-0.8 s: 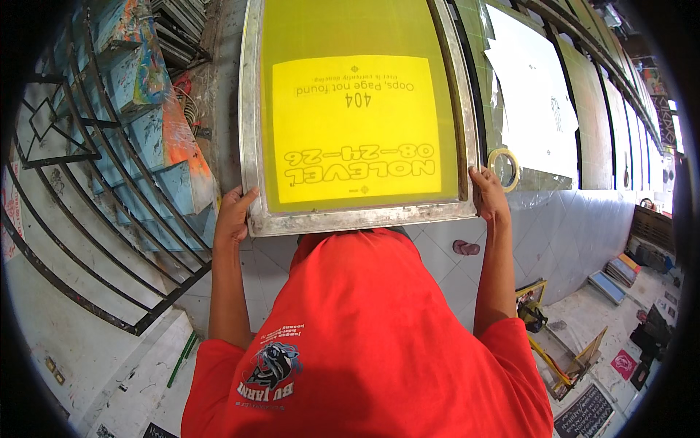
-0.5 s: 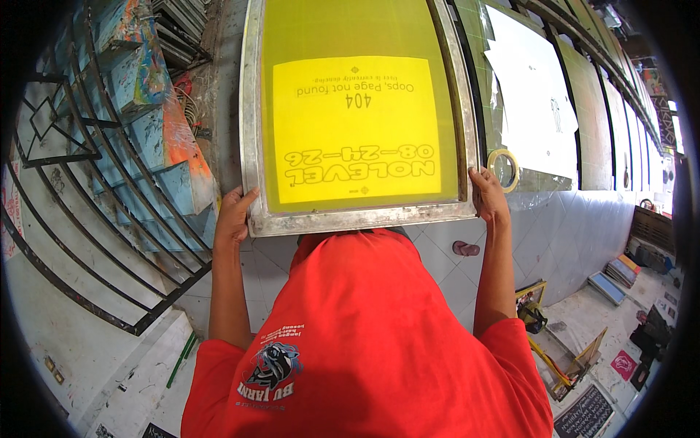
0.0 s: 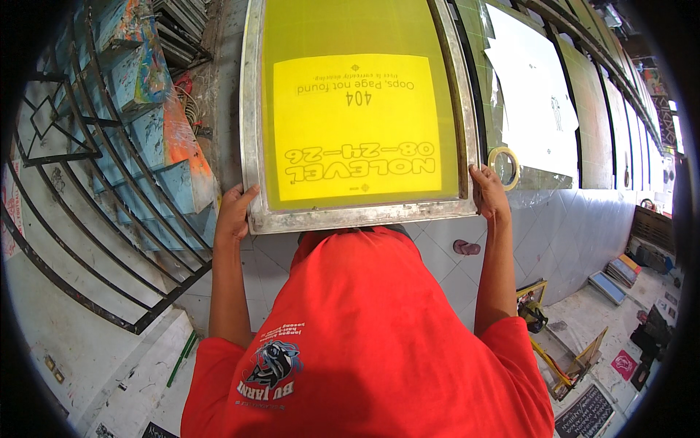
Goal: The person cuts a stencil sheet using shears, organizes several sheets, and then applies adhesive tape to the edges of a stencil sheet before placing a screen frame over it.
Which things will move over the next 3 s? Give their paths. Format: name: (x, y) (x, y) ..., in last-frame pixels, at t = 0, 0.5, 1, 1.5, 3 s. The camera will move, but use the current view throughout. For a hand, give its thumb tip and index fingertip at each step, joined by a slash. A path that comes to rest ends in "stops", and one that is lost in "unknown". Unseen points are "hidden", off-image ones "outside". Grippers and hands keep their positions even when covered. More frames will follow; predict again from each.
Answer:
metal screen frame with yellow mesh: (355, 94) (356, 94) (356, 94) (356, 95) (354, 77)
left hand: (257, 185)/(261, 181) (256, 184)/(261, 181) (256, 184)/(261, 181) (256, 183)/(262, 181) (283, 152)/(267, 130)
right hand: (472, 166)/(465, 168) (472, 166)/(464, 169) (471, 166)/(464, 167) (472, 164)/(465, 167) (436, 146)/(455, 125)

